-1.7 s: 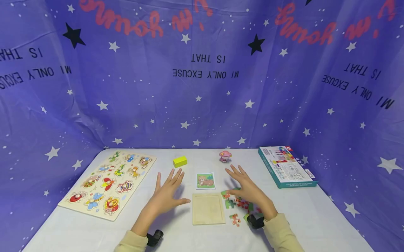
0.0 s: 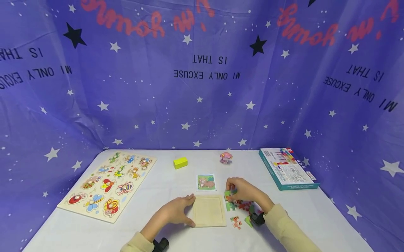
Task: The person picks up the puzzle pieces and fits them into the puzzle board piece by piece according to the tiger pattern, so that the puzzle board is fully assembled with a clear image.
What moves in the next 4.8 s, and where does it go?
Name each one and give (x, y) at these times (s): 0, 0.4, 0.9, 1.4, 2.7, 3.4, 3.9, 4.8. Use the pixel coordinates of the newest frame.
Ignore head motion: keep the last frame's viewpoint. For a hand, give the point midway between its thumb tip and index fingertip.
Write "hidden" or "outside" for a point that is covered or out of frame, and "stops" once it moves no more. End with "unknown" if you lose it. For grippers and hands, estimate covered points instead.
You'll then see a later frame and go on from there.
green and orange corner puzzle piece: (230, 194) (228, 196) (222, 199) (210, 202) (200, 203) stops
right hand: (227, 197) (227, 194) (221, 196) (208, 200) (198, 202) (198, 205) (200, 203) (231, 192)

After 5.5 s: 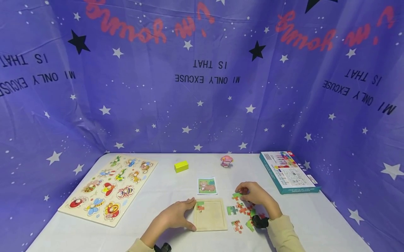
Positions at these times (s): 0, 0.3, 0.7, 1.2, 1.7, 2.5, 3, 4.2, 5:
green and orange edge puzzle piece: (237, 197) (237, 196) (237, 195) (234, 193) (224, 196) (210, 203) stops
right hand: (238, 196) (238, 196) (239, 195) (237, 193) (226, 195) (210, 202) (208, 203) (207, 207) (211, 205)

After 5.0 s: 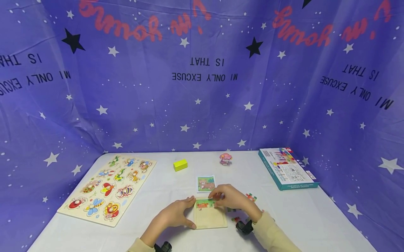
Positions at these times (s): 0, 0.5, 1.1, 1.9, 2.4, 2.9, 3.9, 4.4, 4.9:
green and blue corner puzzle piece: (231, 209) (231, 209) (230, 207) (231, 202) (223, 203) (216, 203) stops
right hand: (210, 203) (223, 206) (227, 209) (230, 202) (222, 201) (215, 202) (214, 203) stops

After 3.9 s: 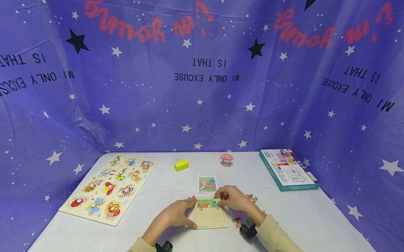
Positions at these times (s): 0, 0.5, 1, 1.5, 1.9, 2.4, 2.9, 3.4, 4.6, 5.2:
tiger face puzzle piece: (237, 223) (237, 223) (237, 223) (237, 223) (237, 223) (237, 223) (237, 223) (237, 223) (234, 221) (225, 214)
right hand: (215, 203) (214, 204) (214, 205) (214, 206) (214, 206) (214, 207) (214, 206) (220, 205) (234, 224) (221, 213)

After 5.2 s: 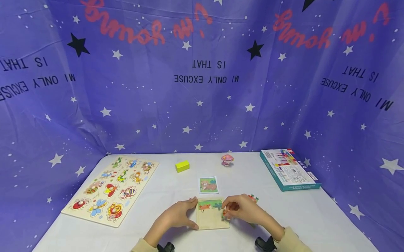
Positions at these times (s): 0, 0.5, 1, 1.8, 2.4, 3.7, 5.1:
tiger face puzzle piece: (226, 214) (215, 213) (206, 212) (203, 212) stops
right hand: (222, 214) (211, 212) (203, 212) (200, 210) (200, 212) stops

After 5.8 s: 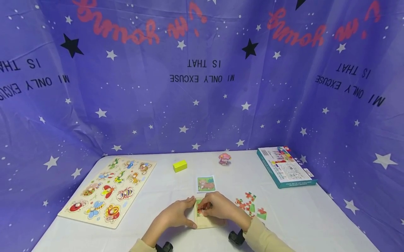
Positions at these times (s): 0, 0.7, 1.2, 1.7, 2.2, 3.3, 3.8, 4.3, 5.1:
orange tiger body puzzle piece: (240, 203) (240, 203) (240, 203) (241, 202) (241, 202) (241, 201) (231, 205) (221, 209) (211, 210)
right hand: (199, 213) (217, 203) (234, 204) (238, 204) (238, 203) (239, 201) (231, 200) (220, 204) (209, 207)

